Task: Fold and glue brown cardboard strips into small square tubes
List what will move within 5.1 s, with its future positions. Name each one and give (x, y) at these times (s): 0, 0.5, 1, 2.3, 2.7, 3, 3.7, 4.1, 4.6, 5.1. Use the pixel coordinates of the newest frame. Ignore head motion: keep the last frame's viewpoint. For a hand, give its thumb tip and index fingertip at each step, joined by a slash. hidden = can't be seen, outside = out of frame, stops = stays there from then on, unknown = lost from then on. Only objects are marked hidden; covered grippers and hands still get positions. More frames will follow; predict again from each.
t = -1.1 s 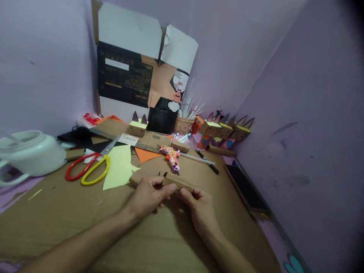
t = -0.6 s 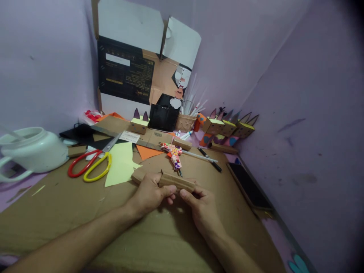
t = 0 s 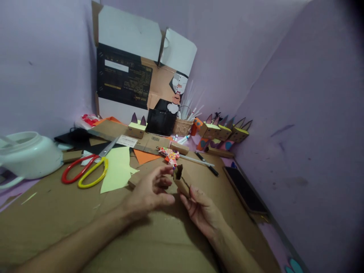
creased brown cardboard strip: (182, 183) (175, 195) (175, 197) (172, 188) (168, 188) (173, 190) (174, 199) (170, 203) (183, 194) (176, 189)
left hand: (174, 195)/(172, 168) (174, 205)/(179, 191) (174, 205)/(179, 194) (179, 193)/(175, 181) (173, 195)/(172, 183) (173, 195)/(175, 183) (174, 200)/(175, 205) (172, 197)/(165, 208) (182, 192)/(180, 179) (174, 182)/(174, 189)
right hand: (190, 188)/(186, 184) (176, 207)/(182, 177) (172, 203)/(174, 184) (175, 199)/(177, 180) (173, 201)/(171, 187) (172, 202)/(170, 193) (176, 201)/(177, 208) (170, 207)/(173, 213) (186, 197)/(187, 202) (189, 184)/(180, 180)

